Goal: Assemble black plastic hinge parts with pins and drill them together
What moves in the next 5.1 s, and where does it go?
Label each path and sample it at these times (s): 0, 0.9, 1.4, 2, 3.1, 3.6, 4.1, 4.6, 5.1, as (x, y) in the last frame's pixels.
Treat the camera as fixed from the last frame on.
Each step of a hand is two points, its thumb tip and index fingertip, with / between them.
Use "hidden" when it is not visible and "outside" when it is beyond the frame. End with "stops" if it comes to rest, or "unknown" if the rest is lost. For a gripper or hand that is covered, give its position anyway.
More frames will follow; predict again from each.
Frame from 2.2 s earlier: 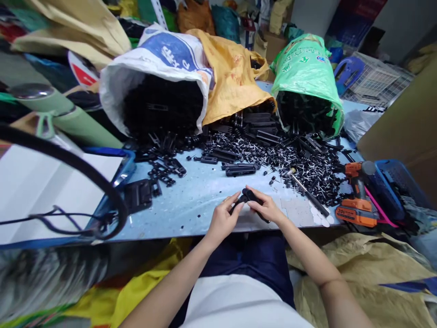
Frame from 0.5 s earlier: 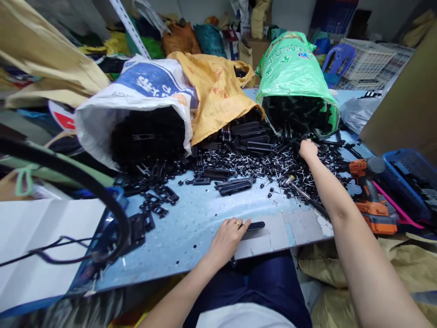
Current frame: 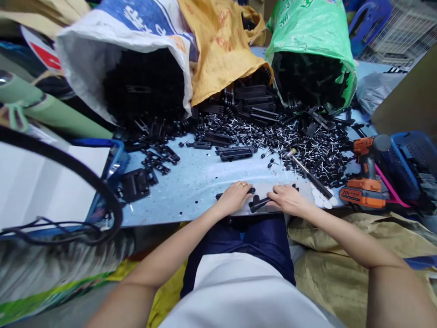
black plastic hinge lever: (236, 193) (237, 192) (250, 190) (248, 190) (244, 190) (251, 204) (259, 236) hidden hidden
short black plastic link arm: hidden hidden (236, 203) (236, 202) (248, 202) hidden hidden hidden hidden
black plastic hinge base plate: (266, 201) (269, 194) (275, 197) (275, 197) (275, 197) (265, 208) (265, 247) hidden hidden
black plastic hinge lever: (264, 115) (264, 115) (264, 115) (264, 115) (264, 115) (264, 115) (264, 115) (264, 111) (258, 134)
left hand: (250, 194)/(253, 187) (262, 201)/(257, 190) (254, 161)/(258, 163) (223, 186)/(231, 189) (246, 199)/(246, 197) (253, 192)/(246, 198) (252, 234)/(258, 218) (230, 151)/(226, 139) (193, 125)/(192, 131)
right hand: (266, 202)/(271, 196) (264, 199)/(269, 195) (275, 164)/(272, 164) (263, 188)/(262, 190) (253, 198)/(246, 186) (267, 211)/(278, 204) (248, 200)/(236, 191) (272, 116)/(267, 109) (256, 143)/(256, 136)

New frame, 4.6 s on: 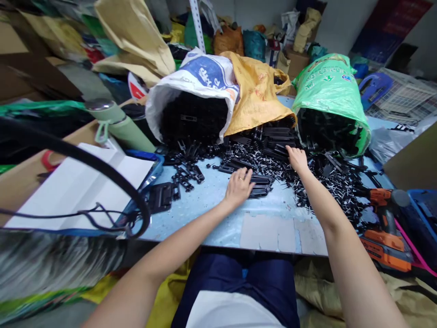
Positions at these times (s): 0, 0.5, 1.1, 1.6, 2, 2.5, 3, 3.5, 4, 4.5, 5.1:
black plastic hinge lever: (283, 150) (277, 171) (269, 216) (263, 224) (258, 217) (256, 226) (252, 224) (244, 226) (244, 227) (262, 228) (262, 228)
short black plastic link arm: hidden hidden (239, 218) (244, 223) hidden hidden hidden (250, 235) (251, 237) stops
black plastic hinge base plate: hidden hidden hidden hidden hidden (335, 166) (307, 200) (275, 240) (275, 235) (283, 240) (283, 240)
left hand: (250, 182)/(248, 171) (223, 155)/(219, 159) (236, 222)/(239, 216) (250, 221)/(253, 209) (249, 219)/(254, 207) (253, 229)/(264, 221) (248, 224)/(256, 218) (265, 242)/(262, 225) (268, 242)/(265, 226) (286, 188)/(288, 190) (245, 211)/(246, 210)
right hand: (290, 156)/(286, 149) (275, 179)/(275, 173) (263, 221)/(260, 210) (255, 220)/(251, 203) (257, 224)/(253, 203) (307, 173)/(309, 167) unknown

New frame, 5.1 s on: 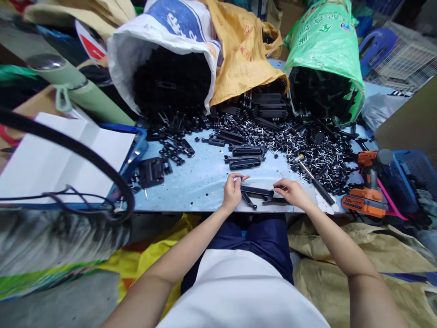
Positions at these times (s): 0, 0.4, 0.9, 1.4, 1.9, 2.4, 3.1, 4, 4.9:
black plastic hinge lever: (257, 191) (258, 192) (257, 191) (262, 194) (258, 194) (266, 237) hidden hidden hidden
black plastic hinge base plate: (277, 201) (277, 201) (277, 201) (278, 199) (276, 197) (280, 247) hidden hidden hidden
black plastic hinge lever: (267, 124) (267, 124) (267, 124) (267, 124) (267, 124) (267, 124) (260, 119) (266, 194) (264, 188)
short black plastic link arm: (215, 142) (215, 142) (215, 142) (215, 142) (215, 142) (215, 142) (214, 138) (250, 191) (249, 189)
left hand: (240, 177)/(241, 177) (242, 189)/(245, 186) (240, 193)/(247, 185) (267, 206)/(268, 190) (266, 200)/(261, 190) (249, 239)/(270, 221) (218, 142)/(224, 142) (251, 191)/(255, 181) (252, 189)/(258, 180)
right hand: (274, 188)/(271, 189) (276, 191)/(273, 193) (275, 192)/(273, 194) (275, 204)/(269, 192) (276, 200)/(281, 192) (251, 204)/(246, 201) (263, 128)/(264, 119) (264, 183)/(259, 174) (258, 192)/(251, 177)

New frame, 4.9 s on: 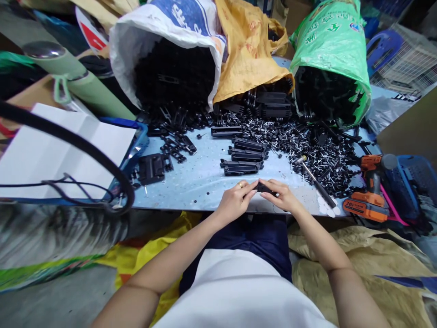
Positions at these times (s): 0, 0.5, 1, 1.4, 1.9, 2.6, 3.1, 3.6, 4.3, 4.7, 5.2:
black plastic hinge lever: (266, 190) (253, 185) (249, 199) (249, 199) (249, 199) (249, 199) (247, 191) (247, 192) (252, 188) (262, 191) (262, 191)
short black plastic link arm: (251, 190) (249, 198) (247, 204) (248, 208) (245, 208) (246, 205) (246, 203) hidden hidden (254, 198) (254, 198)
black plastic hinge base plate: hidden hidden hidden hidden (333, 134) (290, 189) (272, 203) (273, 201) (280, 198) (289, 206) (289, 206)
left hand: (255, 191)/(260, 182) (249, 185)/(251, 175) (245, 193)/(234, 184) (246, 196)/(232, 189) (243, 201)/(233, 193) (271, 200)/(275, 193) (255, 195)/(258, 190) (267, 207)/(262, 191) (276, 199)/(274, 187) (281, 157)/(284, 159) (248, 185)/(243, 181)
right hand: (261, 194)/(254, 179) (253, 187)/(252, 170) (323, 141)/(325, 137) (334, 141)/(337, 140) (334, 142)/(340, 138) (290, 194)/(279, 179) (271, 209)/(275, 204) (270, 205)/(276, 202) (277, 202)/(280, 199) (294, 174)/(292, 174) (282, 168)/(282, 169)

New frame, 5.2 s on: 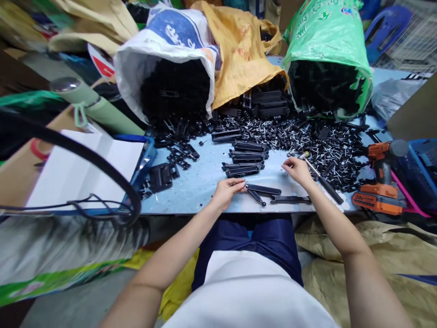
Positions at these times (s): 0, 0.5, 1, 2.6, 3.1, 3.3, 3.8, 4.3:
black plastic hinge lever: (263, 190) (265, 190) (266, 188) (265, 195) (265, 195) (265, 195) (262, 191) (253, 190)
short black plastic link arm: (256, 197) (256, 196) (258, 196) (255, 203) (255, 203) (255, 203) (253, 210) (250, 196)
left hand: (248, 185)/(245, 182) (249, 185)/(252, 183) (247, 185)/(255, 182) unknown
right hand: (283, 165)/(283, 166) (281, 188)/(280, 192) (281, 193)/(275, 189) unknown

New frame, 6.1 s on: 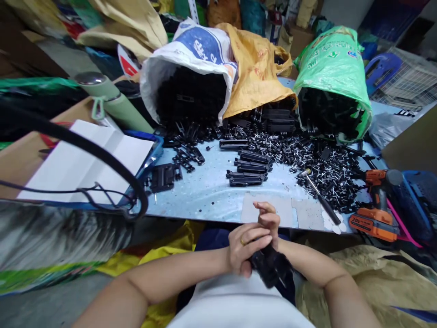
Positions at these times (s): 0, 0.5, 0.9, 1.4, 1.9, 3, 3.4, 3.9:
black plastic hinge lever: (234, 144) (231, 143) (240, 141) (267, 203) (276, 211) (281, 205) (270, 211) (263, 203)
short black plastic link arm: hidden hidden hidden hidden (255, 207) (245, 200) (256, 206) hidden
left hand: (245, 276)/(270, 242) (251, 181)/(249, 171) (201, 153)/(196, 151) (213, 175)/(219, 173) (250, 206)/(255, 206) (244, 202)/(248, 194) (260, 206)/(263, 196) (256, 206)/(262, 194)
right hand: (274, 232)/(251, 218) (237, 144)/(232, 137) (243, 146)/(243, 133) (266, 209)/(270, 194) (279, 216)/(278, 204) (278, 201)/(283, 188) (269, 202)/(262, 191) (264, 208)/(261, 190)

